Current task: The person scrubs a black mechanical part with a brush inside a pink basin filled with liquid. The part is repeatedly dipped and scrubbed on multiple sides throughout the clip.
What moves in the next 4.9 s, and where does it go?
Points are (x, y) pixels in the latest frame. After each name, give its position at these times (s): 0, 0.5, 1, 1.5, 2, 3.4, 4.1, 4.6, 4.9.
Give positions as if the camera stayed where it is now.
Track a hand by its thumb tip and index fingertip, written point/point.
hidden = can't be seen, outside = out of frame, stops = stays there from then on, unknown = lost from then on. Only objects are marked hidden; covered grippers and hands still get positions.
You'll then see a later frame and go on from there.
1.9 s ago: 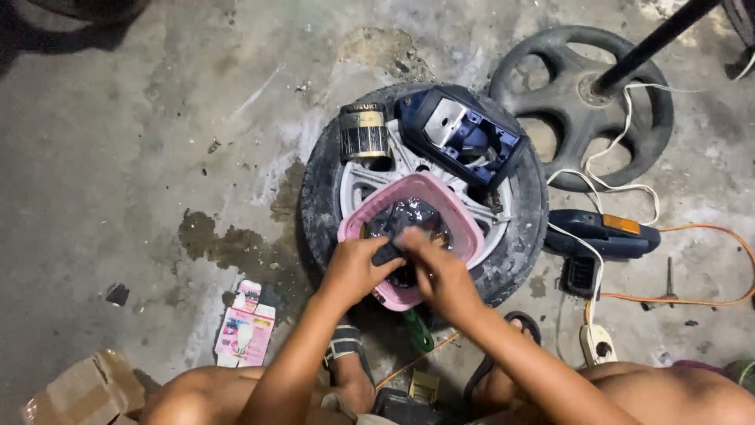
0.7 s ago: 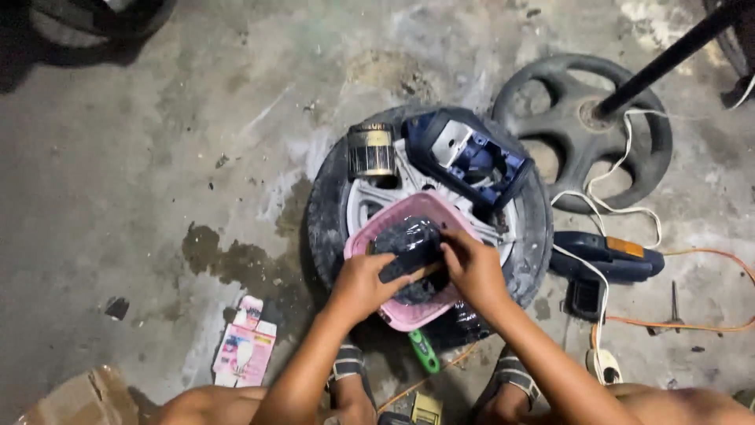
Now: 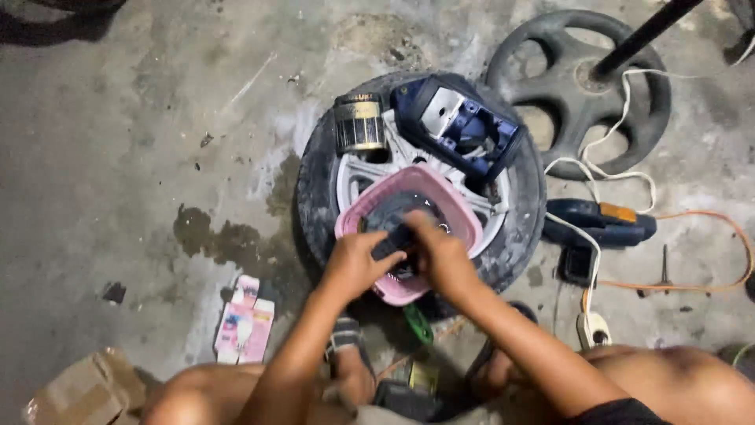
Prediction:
long black plastic part: (394, 242) (392, 244) (388, 258) (392, 248) (398, 238) (400, 239) (399, 245) (403, 239) (395, 230)
reddish-brown sandpaper piece: hidden (463, 208) (473, 204) (426, 240) hidden (425, 215) (428, 218) (437, 209) (467, 183)
left hand: (403, 255)/(392, 247) (372, 285)/(356, 271) (369, 305)/(353, 291) (400, 262)/(386, 257) (403, 256)/(392, 248) (406, 255)/(397, 247) (400, 261)/(392, 240) (410, 261)/(396, 239) (374, 263)/(362, 257)
right hand: (414, 245)/(402, 221) (482, 199)/(471, 188) (477, 215)/(480, 218) (412, 250)/(407, 215) (421, 258)/(405, 213) (425, 255)/(421, 207) (432, 256)/(425, 211) (432, 226)/(434, 203) (467, 198)/(457, 172)

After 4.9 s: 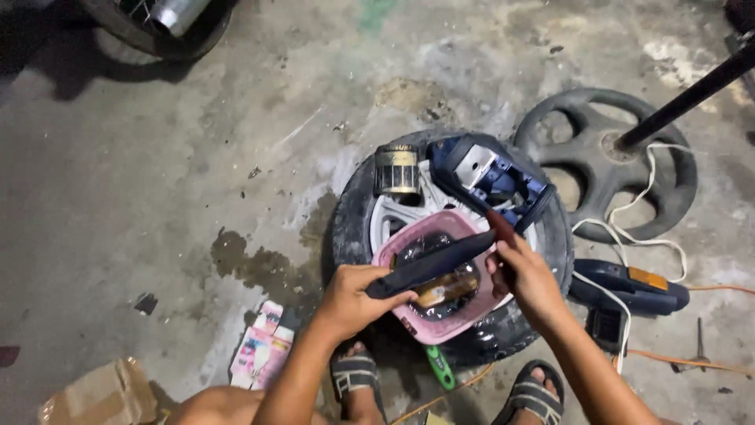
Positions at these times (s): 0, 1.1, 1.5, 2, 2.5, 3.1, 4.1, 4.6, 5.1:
long black plastic part: (432, 264) (443, 263) (437, 268) (441, 280) (438, 268) (434, 273) (447, 265) (423, 269) (420, 269)
reddish-brown sandpaper piece: (500, 229) (431, 268) (461, 240) (466, 247) (450, 254) (472, 238) (432, 267) (436, 257) (439, 252)
left hand: (409, 294)/(398, 287) (425, 305)/(416, 289) (432, 301)/(418, 299) (436, 312)/(423, 305) (431, 303)/(416, 306) (430, 309)/(417, 302) (427, 309)/(412, 304) (427, 285)/(419, 279) (426, 280)/(422, 259)
right hand: (500, 243)/(491, 218) (442, 302)/(435, 266) (460, 269)/(454, 229) (463, 278)/(463, 240) (444, 289)/(455, 246) (473, 268)/(472, 236) (439, 301)/(428, 264) (435, 278)/(429, 252) (438, 268)/(431, 251)

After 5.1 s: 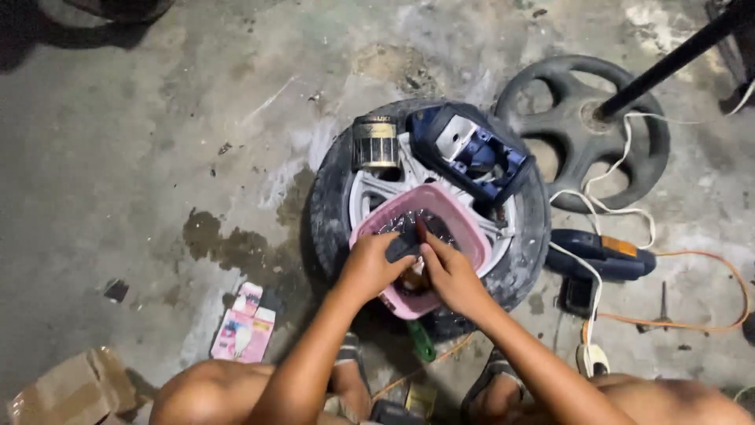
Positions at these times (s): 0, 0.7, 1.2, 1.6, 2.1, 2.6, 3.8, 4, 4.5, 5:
long black plastic part: (402, 247) (406, 241) (411, 242) (417, 252) (419, 253) (418, 247) (428, 241) (430, 242) (426, 241) (420, 237)
reddish-brown sandpaper piece: (421, 229) (424, 228) (428, 221) (436, 236) (438, 249) (435, 244) (504, 209) (512, 219) (484, 250) (462, 274)
pink plastic basin: (420, 248) (420, 248) (420, 248) (420, 248) (420, 248) (420, 248) (420, 248) (420, 248) (420, 248) (436, 262)
left hand: (408, 257)/(404, 237) (417, 258)/(404, 244) (417, 263)/(406, 248) (420, 271)/(415, 256) (412, 270)/(402, 267) (411, 263)/(406, 262) (409, 262)/(402, 259) (401, 270)/(400, 264) (412, 269)/(399, 263) (406, 258)/(392, 260)
right hand: (420, 245)/(413, 228) (428, 242)/(421, 236) (427, 233)/(422, 220) (432, 259)/(427, 232) (428, 289)/(448, 221) (420, 275)/(448, 222) (518, 220)/(487, 201) (523, 230)/(492, 209) (443, 282)/(454, 281) (452, 288)/(454, 276)

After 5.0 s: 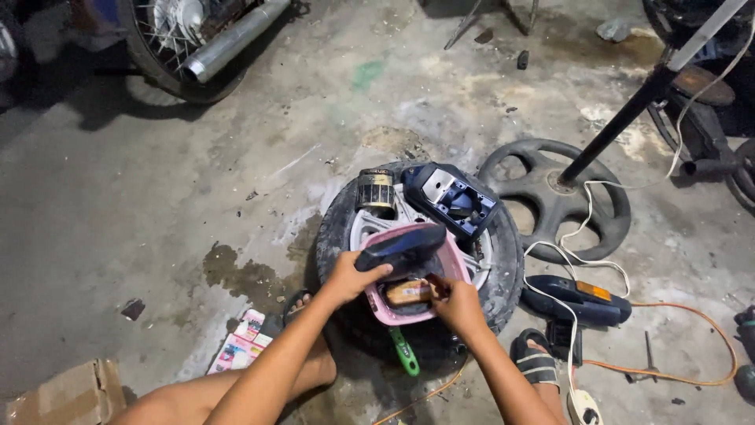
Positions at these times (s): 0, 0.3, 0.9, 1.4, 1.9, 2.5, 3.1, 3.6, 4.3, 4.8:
long black plastic part: (401, 248) (412, 268) (425, 291) (424, 280) (414, 283) (406, 285) (408, 282) (405, 287) (403, 286) (401, 292)
reddish-brown sandpaper piece: (438, 286) (453, 301) (451, 303) (454, 275) (432, 262) (414, 264) (423, 273) (428, 267) (424, 263) (414, 267)
pink plastic basin: (415, 274) (425, 292) (438, 310) (427, 289) stops
left hand: (389, 265)/(378, 267) (402, 285)/(389, 288) (420, 311)/(413, 277) (421, 303)/(411, 279) (419, 300)/(408, 277) (408, 299)/(411, 273) (413, 304)/(403, 245) (356, 186)/(331, 165) (304, 202)/(290, 202) (279, 224)/(272, 228)
right hand: (429, 297)/(431, 289) (443, 321)/(444, 305) (451, 324)/(454, 320) (457, 284)/(454, 288) (429, 284)/(428, 264) (422, 293)/(416, 267) (412, 289)/(420, 266) (419, 284)/(425, 269) (426, 277)/(425, 264) (423, 292)/(420, 269)

